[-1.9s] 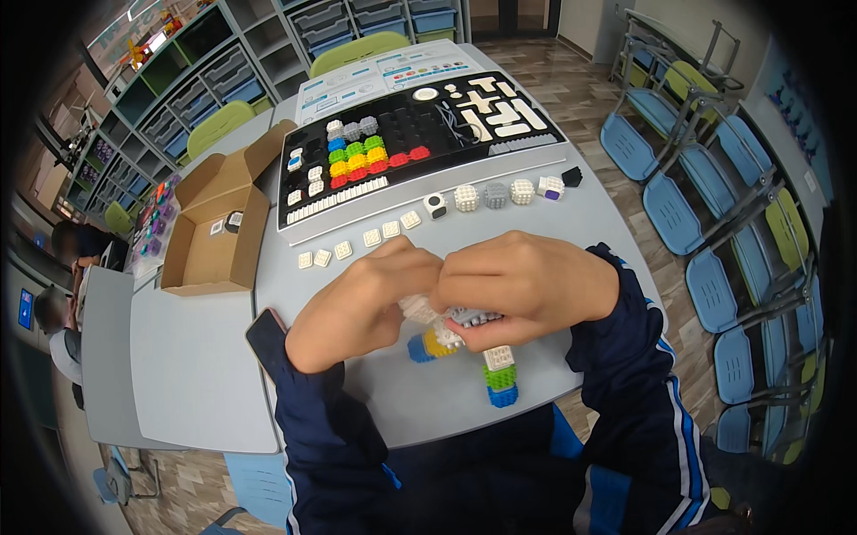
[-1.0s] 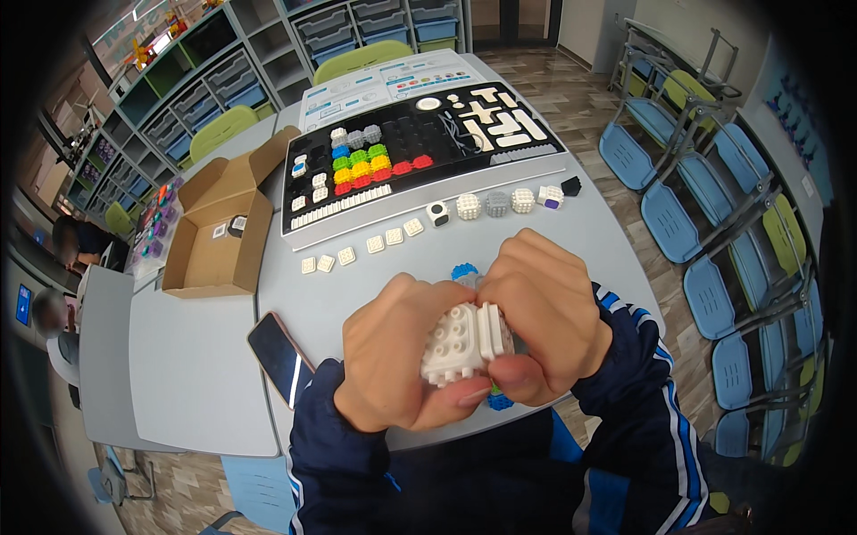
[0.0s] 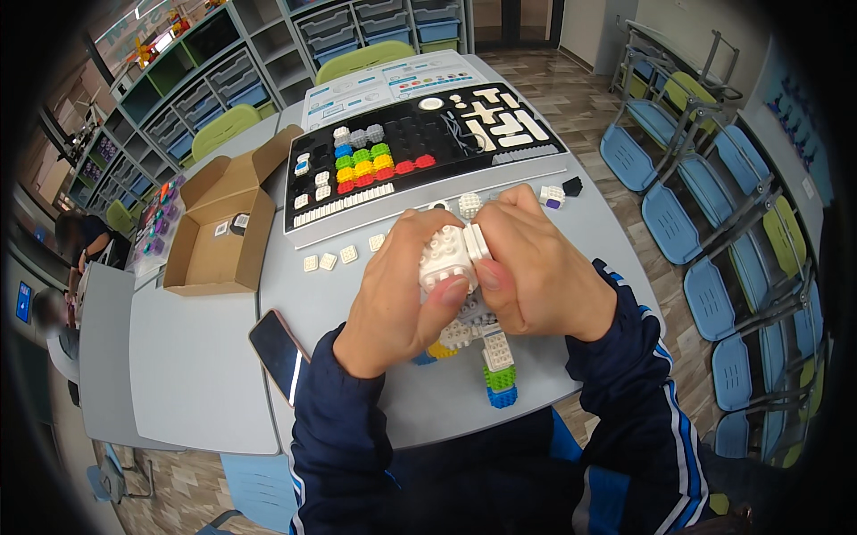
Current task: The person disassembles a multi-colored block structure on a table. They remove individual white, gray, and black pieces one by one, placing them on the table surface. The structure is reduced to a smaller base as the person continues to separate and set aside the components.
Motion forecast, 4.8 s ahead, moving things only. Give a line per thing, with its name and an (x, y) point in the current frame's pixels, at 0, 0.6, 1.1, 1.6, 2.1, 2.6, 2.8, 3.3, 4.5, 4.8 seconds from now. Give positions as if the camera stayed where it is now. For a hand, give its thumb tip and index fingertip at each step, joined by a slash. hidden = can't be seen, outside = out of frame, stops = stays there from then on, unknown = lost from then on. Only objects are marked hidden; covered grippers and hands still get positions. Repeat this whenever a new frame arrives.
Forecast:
white studded cube: (446, 261) (439, 267) (401, 245) (441, 241) (540, 129) (557, 176) (523, 213) (484, 233) stops
white square connector plate: (477, 246) (497, 245) (461, 205) (446, 198) (290, 166) (288, 257) (286, 264) (291, 262) (305, 261) (305, 261)
gray studded cube: (471, 306) (471, 306) (471, 306) (471, 306) (471, 306) (471, 306) (471, 306) (471, 306) (487, 297) (487, 296)
left hand: (467, 281)/(449, 224) (454, 279)/(446, 227) (307, 241)/(428, 204) (388, 221)/(451, 185) (307, 195)/(310, 163) (289, 270)/(289, 252) (289, 277)/(287, 258) (292, 273)/(288, 258) (496, 332)/(480, 273) (494, 321)/(480, 274)
right hand: (459, 268)/(484, 256) (496, 248)/(499, 251) (452, 237)/(458, 183) (466, 258)/(443, 181) (534, 163)/(538, 107) (564, 195)/(552, 165) (536, 228)/(517, 203) (496, 242)/(481, 220) (502, 325)/(506, 287) (500, 324)/(506, 290)

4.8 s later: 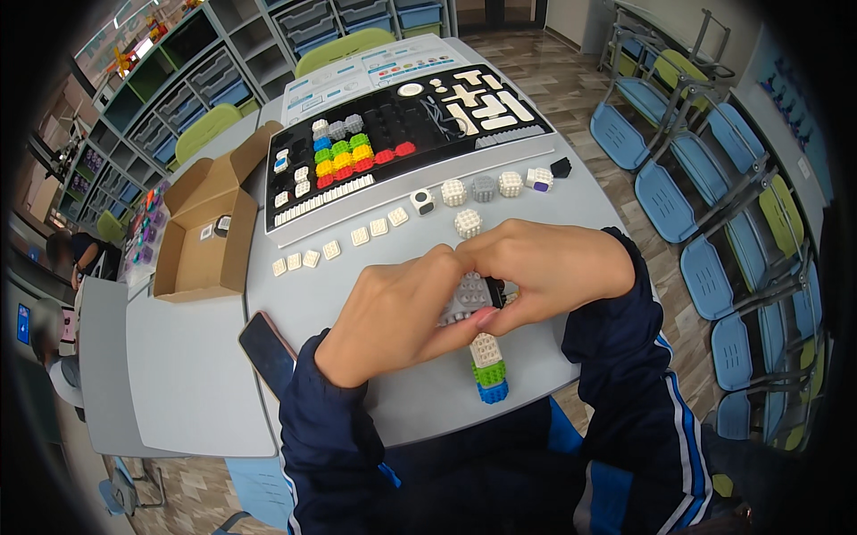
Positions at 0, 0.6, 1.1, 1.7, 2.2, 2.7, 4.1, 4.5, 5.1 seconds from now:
gray studded cube: (466, 294) (458, 291) (455, 291) (406, 281) (418, 283) (489, 194) (491, 207) stops
gray square connector plate: hidden hidden hidden (468, 307) hidden hidden (469, 306) (463, 308) (424, 259)
black wedge block: (495, 290) (493, 288) (493, 289) (483, 299) (481, 290) (481, 290) (484, 298) (483, 303) (468, 308)
left hand: (477, 318)/(459, 269) (477, 310)/(455, 263) (476, 315)/(452, 264) (420, 325)/(413, 234) (423, 314)/(396, 196) (487, 319)/(455, 254) (481, 315)/(443, 297) (476, 315)/(441, 295) (399, 241)/(367, 226)
right hand: (484, 321)/(490, 283) (474, 322)/(481, 282) (476, 324)/(486, 279) (480, 347)/(449, 272) (446, 318)/(418, 246) (511, 211)/(495, 181) (491, 339)/(491, 288) (488, 336)/(499, 298) (483, 338)/(495, 289)

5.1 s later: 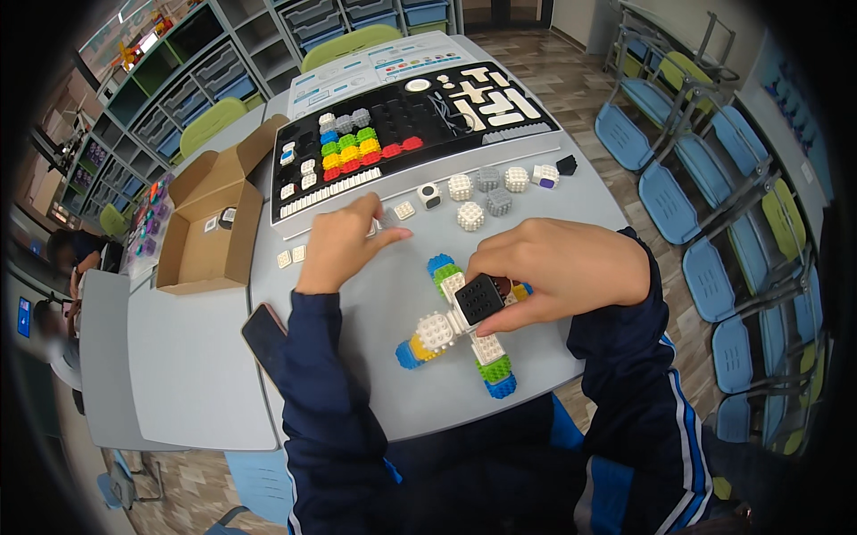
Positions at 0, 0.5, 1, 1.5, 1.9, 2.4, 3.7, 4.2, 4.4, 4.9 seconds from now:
gray square connector plate: (432, 253) (414, 233) stops
black wedge block: (478, 298) (480, 298) (480, 296) (480, 291) (481, 287) (479, 285) (440, 248) (425, 226) (439, 209) (433, 239)
white square connector plate: hidden hidden hidden hidden hidden hidden (463, 272) (410, 240) (409, 211) (413, 218)
left hand: (406, 235)/(374, 219) (428, 248)/(398, 232) (484, 294)/(446, 258) (503, 305)/(456, 289) (497, 303)/(455, 291) (497, 302)/(455, 291) (436, 244)/(442, 264) (353, 185)/(438, 236) (383, 210)/(410, 230) (398, 220)/(404, 253)
right hand: (490, 330)/(503, 282) (493, 332)/(504, 286) (501, 339)/(493, 290) (496, 323)/(503, 301) (498, 326)/(496, 302) (498, 327)/(491, 302) (492, 329)/(471, 258) (441, 261)/(409, 204) (440, 241)/(422, 193) (432, 266)/(429, 236)

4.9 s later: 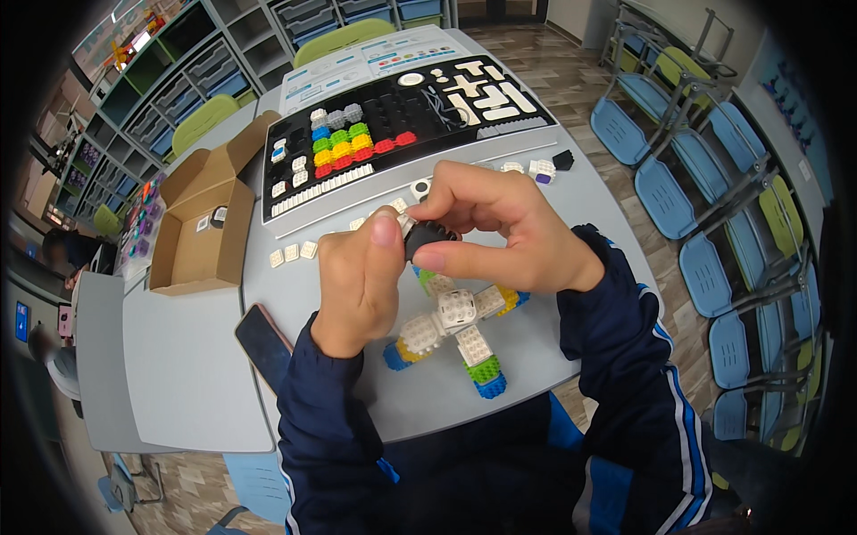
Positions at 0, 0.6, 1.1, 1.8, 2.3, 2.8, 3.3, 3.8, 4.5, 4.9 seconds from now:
black wedge block: (428, 241) (426, 247) (572, 177) stops
white square connector plate: (404, 225) (396, 219) (376, 248) (388, 247) stops
left hand: (391, 218)/(398, 252) (367, 183)/(401, 263) (386, 224)/(372, 273) (393, 222)/(372, 267) (388, 229)/(361, 272) (431, 323)/(413, 291) (452, 358)/(436, 294) (448, 360)/(446, 304) (442, 350)/(438, 317) (449, 352)/(446, 312)
right hand: (428, 267)/(424, 235) (426, 272)/(423, 235) (561, 165)/(575, 170) (566, 163)/(585, 174) (575, 141)/(584, 133) (476, 315)/(454, 267) (475, 331)/(472, 298) (483, 335)/(469, 298) (484, 341)/(460, 310) (476, 342)/(456, 303)

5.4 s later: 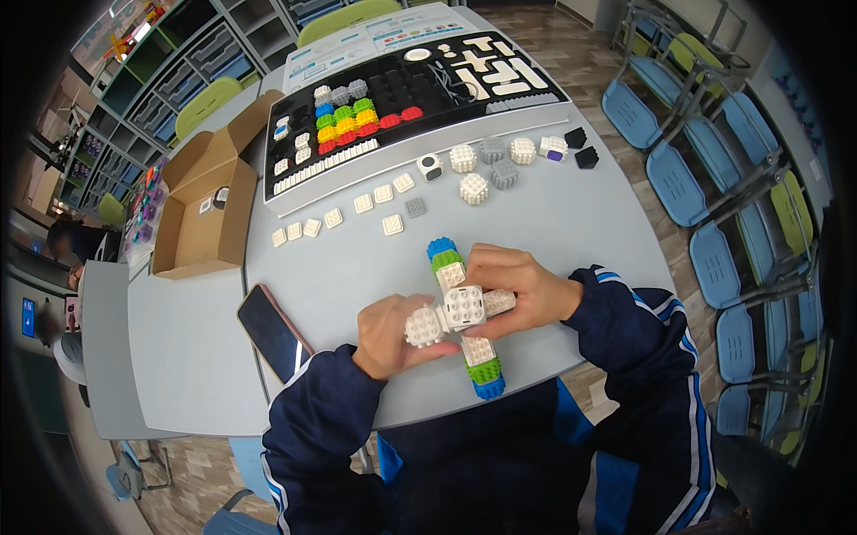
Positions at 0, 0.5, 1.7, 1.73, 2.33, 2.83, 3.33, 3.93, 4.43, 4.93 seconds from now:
white studded cube: (424, 325) (430, 328) (432, 324) (432, 323) (432, 323) (434, 332) (436, 349) (435, 355) (432, 340) (416, 337)
white stacked block column: (463, 306) (471, 309) (473, 296) (474, 295) (471, 293) (474, 302) (482, 326) (484, 330) (483, 317) (494, 305)
left hand: (456, 347)/(429, 302) (478, 346)/(461, 273) (441, 340)/(432, 300) (441, 339)/(433, 299) (444, 343)/(431, 294) (447, 351)/(443, 306) (444, 369)/(446, 318) (447, 375)/(449, 325) (455, 361)/(438, 312) (436, 361)/(427, 310)
right hand: (474, 334)/(467, 298) (467, 339)/(468, 297) (473, 341)/(468, 300) (474, 341)/(469, 300) (469, 337)/(465, 298) (475, 346)/(475, 306) (478, 355)/(482, 317) (482, 368)/(482, 330) (470, 352)/(474, 313) (480, 346)/(485, 307)

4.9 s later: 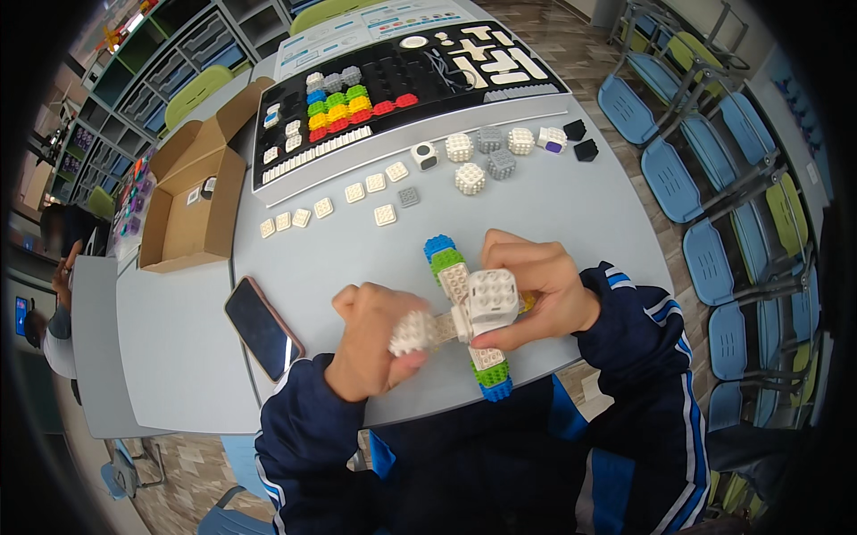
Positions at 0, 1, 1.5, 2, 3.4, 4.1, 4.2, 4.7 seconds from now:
white studded cube: (411, 333) (494, 213) (539, 184) hidden (532, 157) stops
white stacked block column: (490, 298) (539, 149) (582, 126) (569, 131) (505, 170) (498, 188) stops
left hand: (432, 358)/(423, 304) (500, 231)/(488, 201) (538, 197)/(531, 172) (539, 168)/(521, 145) (353, 230)/(343, 211) (402, 238)/(394, 196) (404, 232)/(390, 190) (403, 222)/(384, 183)
right hand: (479, 343)/(484, 302) (521, 173)/(526, 153) (560, 135)/(568, 130) (551, 142)/(565, 140) (486, 200)/(499, 192) (480, 215)/(504, 206) stops

